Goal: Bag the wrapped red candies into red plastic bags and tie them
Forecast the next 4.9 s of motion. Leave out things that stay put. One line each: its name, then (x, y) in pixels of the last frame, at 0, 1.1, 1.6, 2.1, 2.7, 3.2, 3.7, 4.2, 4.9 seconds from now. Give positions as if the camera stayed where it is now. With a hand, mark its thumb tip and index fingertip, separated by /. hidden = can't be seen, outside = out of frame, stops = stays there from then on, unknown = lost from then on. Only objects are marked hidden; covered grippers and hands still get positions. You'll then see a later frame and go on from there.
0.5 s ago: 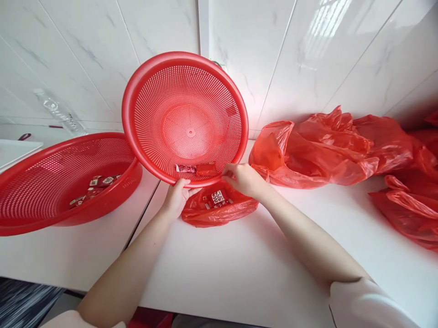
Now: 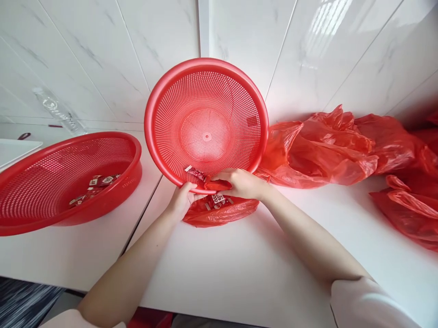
red perforated plastic basket: (206, 126) (201, 123) (200, 122) (179, 116) (171, 115) (212, 107) (196, 117) (181, 115) (165, 115)
large red snack packet: (218, 184) (229, 155) (230, 150) (224, 166) hidden hidden hidden hidden hidden
red candy with white ends: (196, 173) (196, 173) (196, 173) (196, 173) (196, 173) (209, 172) (208, 183) (217, 171) (211, 189)
left hand: (198, 184)/(203, 177) (196, 183)/(200, 178) (195, 182)/(200, 177) (188, 179)/(190, 178) (187, 179)/(189, 173) (203, 189)/(207, 175) (195, 183)/(203, 181) (187, 178)/(190, 177) (177, 174)/(180, 171)
right hand: (218, 193)/(209, 182) (234, 149)/(229, 154) (231, 155)/(229, 156) (224, 175)/(227, 178) (231, 199)/(233, 196) (214, 190)/(210, 169) (213, 193)/(204, 180) (222, 173)/(216, 172) (229, 167)/(226, 141)

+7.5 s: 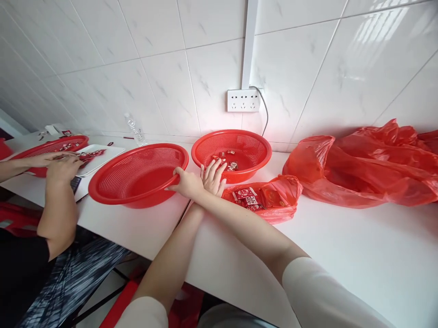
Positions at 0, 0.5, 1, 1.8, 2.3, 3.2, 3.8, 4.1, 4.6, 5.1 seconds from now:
red perforated plastic basket: (140, 175) (147, 168) stops
red plastic bag: (264, 200) (262, 202) (259, 202) (262, 199) (294, 173) (278, 195) (273, 190) (275, 201) (273, 200) (266, 193)
left hand: (229, 181)/(230, 171) (229, 190)/(232, 187) (225, 183)/(221, 186) (219, 178)/(216, 185) (256, 127)/(252, 103) (285, 143)/(288, 170) (275, 144)/(276, 162) (281, 156)/(298, 154) (276, 154)/(302, 138) (250, 153)/(270, 147)
right hand: (169, 184)/(171, 173) (236, 195)/(231, 196) (249, 185)/(244, 182) (302, 166)/(294, 156) (373, 112)/(373, 101) (293, 149)/(287, 142) (294, 158)/(288, 156) (291, 152)/(276, 140) (289, 146)/(289, 158) (287, 146)/(283, 149)

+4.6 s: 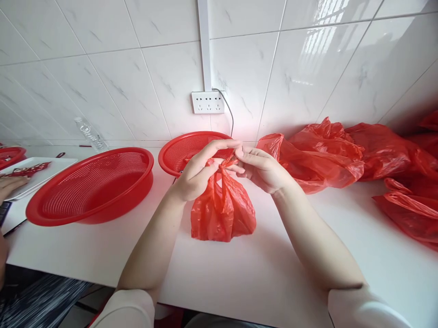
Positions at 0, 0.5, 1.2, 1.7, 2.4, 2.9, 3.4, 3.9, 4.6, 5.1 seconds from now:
red plastic bag: (222, 206) (220, 199) (245, 179) (248, 198) (351, 223) (421, 232) stops
red plastic bag: hidden hidden hidden hidden hidden hidden (300, 145) (258, 166) (235, 180) (245, 174)
left hand: (224, 160)/(243, 144) (206, 160)/(223, 152) (176, 159)/(188, 144) (206, 181)/(213, 175) (209, 175)/(208, 173) (209, 178)/(209, 175) (209, 178)/(208, 176) (241, 169)/(244, 151) (225, 149)/(221, 188) (227, 173)/(203, 187)
right hand: (236, 151)/(239, 162) (235, 151)/(234, 154) (316, 110)/(293, 127) (274, 152)/(285, 162) (375, 206)/(366, 205) (334, 170)/(317, 170) (313, 133)/(309, 131) (280, 142)/(273, 143) (242, 203)/(231, 202) (259, 185)/(276, 201)

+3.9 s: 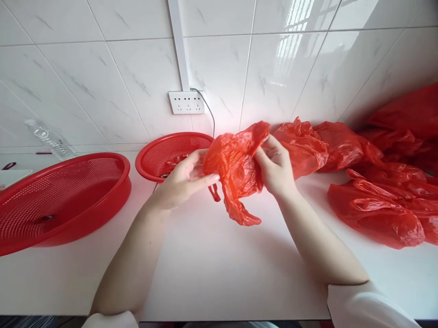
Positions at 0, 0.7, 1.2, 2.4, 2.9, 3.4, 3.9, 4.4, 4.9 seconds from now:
red plastic bag: (236, 169) (213, 186) (223, 179) (247, 186) (216, 205) (214, 216) (215, 219) (206, 221) (208, 217)
left hand: (220, 174)/(222, 155) (202, 154)/(200, 195) (207, 177)/(182, 195) (197, 154)/(212, 142) (205, 202)/(200, 205) (205, 223)/(209, 212) (201, 236)/(221, 204) (203, 221)/(209, 199) (192, 201)/(197, 195)
right hand: (255, 144)/(249, 145) (222, 207)/(211, 208) (239, 187)/(256, 202) unknown

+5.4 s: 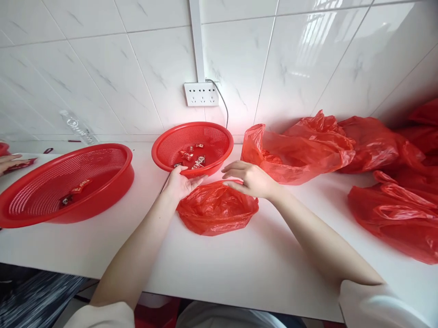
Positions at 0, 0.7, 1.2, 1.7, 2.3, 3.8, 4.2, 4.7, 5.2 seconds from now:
red perforated plastic basket: (192, 149) (197, 140) (203, 139) (200, 140) (205, 139) stops
dark wrapped candy: hidden hidden (222, 182) (221, 176) (215, 200) stops
small red and white candy: hidden hidden hidden hidden hidden (218, 185) (221, 189) (217, 184) (218, 174)
left hand: (190, 168)/(199, 168) (199, 188)/(205, 183) stops
right hand: (228, 184)/(223, 182) (218, 177)/(212, 173) (221, 195)/(214, 181) (221, 184)/(223, 188) (220, 192)/(218, 175) (222, 192)/(214, 184) (223, 184)/(218, 186) (219, 181)/(219, 182) (219, 172)/(218, 172)

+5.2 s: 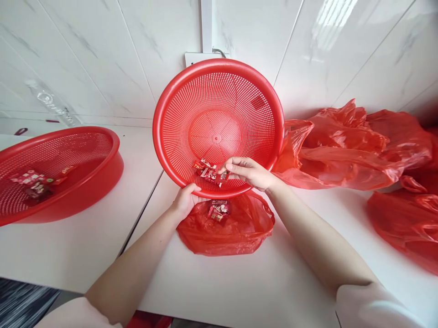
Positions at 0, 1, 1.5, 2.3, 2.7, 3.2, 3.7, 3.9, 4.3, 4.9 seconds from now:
small red and white candy: (223, 171) (224, 165) (230, 151) (230, 152) (227, 156) (221, 167) (224, 223) stops
red candy with white edge: (214, 177) (214, 177) (214, 177) (214, 177) (214, 177) (214, 177) (214, 177) (216, 185) (221, 179) (228, 162)
right hand: (227, 171)/(224, 170) (226, 162)/(223, 163) (230, 155)/(223, 158) (230, 156)/(227, 154) (228, 157)/(222, 158) (223, 170)/(218, 172) (212, 189)/(210, 168) (214, 200)/(208, 182) (222, 189)/(211, 174) (229, 157)/(220, 164)

